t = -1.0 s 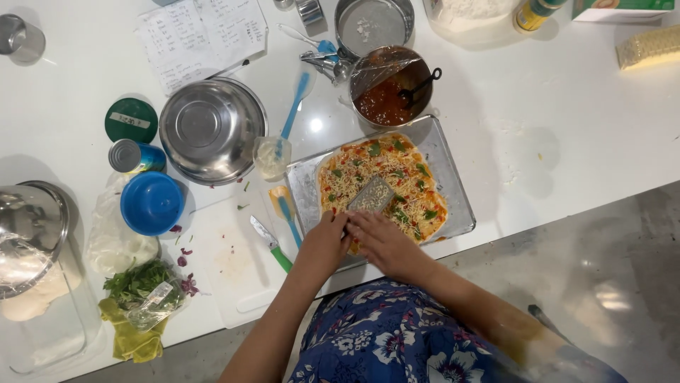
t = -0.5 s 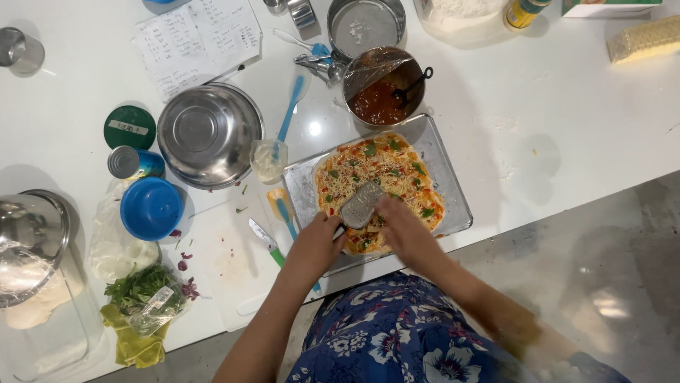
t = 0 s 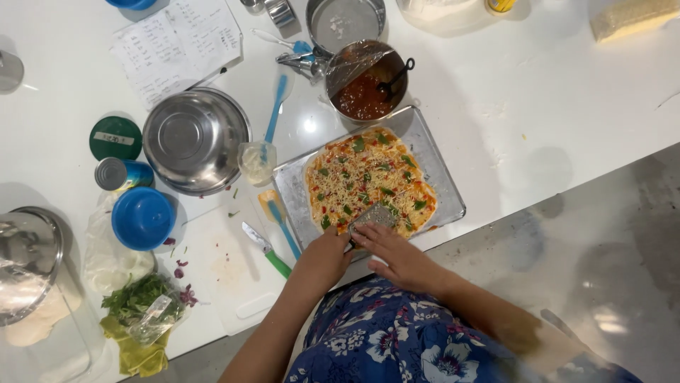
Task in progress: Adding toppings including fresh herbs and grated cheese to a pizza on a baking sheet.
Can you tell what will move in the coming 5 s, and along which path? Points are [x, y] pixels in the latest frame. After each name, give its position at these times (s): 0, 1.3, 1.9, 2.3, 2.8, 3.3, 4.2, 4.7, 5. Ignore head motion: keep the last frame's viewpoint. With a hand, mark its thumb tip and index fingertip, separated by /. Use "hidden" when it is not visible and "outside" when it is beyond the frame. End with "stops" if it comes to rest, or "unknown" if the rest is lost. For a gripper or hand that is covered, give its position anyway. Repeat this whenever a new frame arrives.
flat metal grater with black handle: [368, 222] [313, 216] [245, 232] [265, 240] [296, 244] [292, 233] [304, 221] stops
left hand: [351, 256]/[348, 242] [305, 247]/[303, 237] [248, 259]/[254, 245] [261, 257]/[275, 263] [283, 263]/[295, 270] [283, 254]/[296, 259] [294, 242]/[306, 247] stops
right hand: [374, 253]/[361, 226] [391, 193]/[396, 196] [397, 202]/[396, 195] [358, 228]/[359, 221] [368, 218]/[371, 216] [383, 221]/[381, 215] [394, 186]/[391, 167] [397, 182]/[389, 161] [394, 188]/[382, 170]

